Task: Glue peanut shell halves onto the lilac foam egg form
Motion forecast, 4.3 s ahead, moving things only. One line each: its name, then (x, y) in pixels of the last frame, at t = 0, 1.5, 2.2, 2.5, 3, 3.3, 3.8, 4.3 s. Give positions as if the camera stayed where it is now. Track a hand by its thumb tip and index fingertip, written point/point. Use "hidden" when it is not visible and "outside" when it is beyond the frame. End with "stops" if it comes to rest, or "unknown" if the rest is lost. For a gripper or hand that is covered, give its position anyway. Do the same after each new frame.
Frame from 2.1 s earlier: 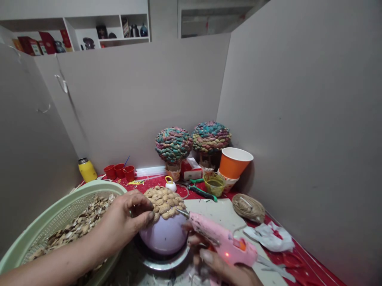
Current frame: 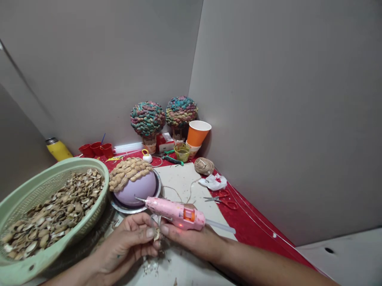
pink hot glue gun: (175, 214) (181, 216) (174, 218) (177, 217) (182, 212) (185, 209) (184, 236) (183, 236)
peanut shell half: (157, 234) (148, 220) (157, 231) (154, 227) (140, 218) (134, 211) (137, 210) (138, 212)
left hand: (157, 231)/(155, 231) (148, 219)/(145, 216) (157, 233)/(152, 226) (154, 225)/(149, 217) (139, 220)/(127, 212) (132, 211)/(120, 210) (136, 212)/(126, 210) (137, 212)/(127, 213)
right hand: (160, 226)/(169, 233) (162, 226)/(165, 228) (156, 234)/(153, 231) (158, 229)/(153, 227) unknown

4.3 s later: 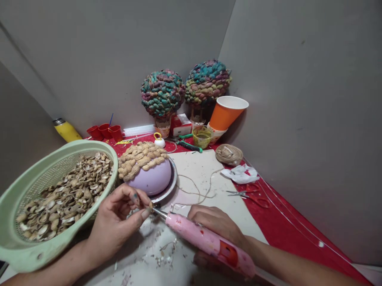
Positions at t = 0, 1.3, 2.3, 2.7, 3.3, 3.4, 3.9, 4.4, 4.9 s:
right hand: (197, 266)/(195, 242) (196, 257)/(203, 243) (195, 253)/(199, 242) (194, 256)/(198, 243) (193, 259)/(200, 244) (193, 260)/(200, 243) (194, 257)/(205, 246) (193, 256)/(203, 246) (192, 255)/(202, 245)

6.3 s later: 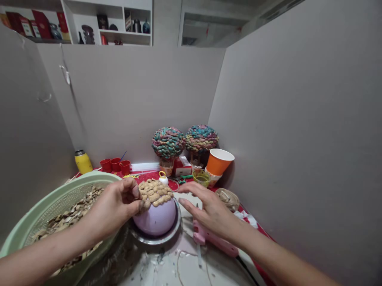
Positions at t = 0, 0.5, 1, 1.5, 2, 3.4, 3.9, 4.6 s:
peanut shell half: (145, 204) (149, 199) (150, 200) (152, 200) (150, 201) hidden hidden hidden
lilac foam egg partly covered in shells: (155, 207) (155, 208) (155, 209) (156, 209) (155, 209) (156, 215) (156, 216) (153, 212)
left hand: (145, 205)/(137, 200) (150, 200)/(148, 197) (149, 199)/(151, 201) (147, 201)/(155, 206) (147, 198)/(155, 201) (151, 192)/(157, 184) (151, 193)/(158, 185) (146, 176)/(153, 175)
right hand: (182, 199)/(178, 195) (158, 187)/(154, 186) (158, 188)/(155, 187) (159, 189)/(156, 187) (159, 189)/(156, 187) (156, 199)/(151, 202) (160, 203)/(151, 205) (164, 214)/(152, 199)

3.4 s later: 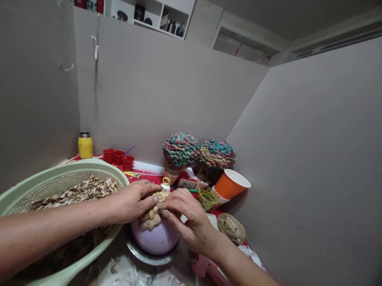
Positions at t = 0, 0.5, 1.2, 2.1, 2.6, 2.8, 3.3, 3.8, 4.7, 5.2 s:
pink hot glue gun: (204, 267) (204, 267) (204, 267) (204, 267) (204, 267) (204, 267) (204, 267) (202, 258) (260, 277) outside
loose strand of jute twine: outside outside outside outside outside outside outside outside outside (196, 264)
left hand: (159, 199)/(165, 191) (158, 199)/(165, 192) (163, 181)/(165, 180) unknown
right hand: (165, 211)/(160, 212) (170, 216)/(160, 216) (171, 230)/(163, 209) unknown

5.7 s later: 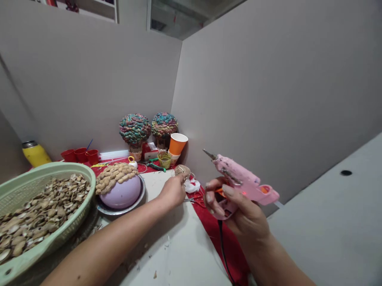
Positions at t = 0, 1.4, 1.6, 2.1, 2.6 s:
pink hot glue gun: (244, 180) (187, 172) (174, 187) stops
right hand: (223, 185)/(209, 185) (179, 172)/(174, 176) (163, 189)/(158, 193) (164, 192)/(160, 197) (166, 192)/(162, 196)

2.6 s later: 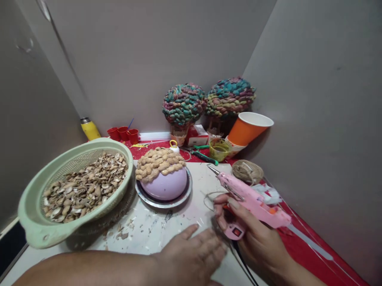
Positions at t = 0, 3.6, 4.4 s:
pink hot glue gun: (252, 201) (238, 206) (241, 207)
left hand: (224, 285)/(224, 246) (132, 225)/(142, 209) (159, 256)/(159, 217)
right hand: (229, 200)/(218, 201) (216, 203)/(210, 208) (218, 205)/(208, 209)

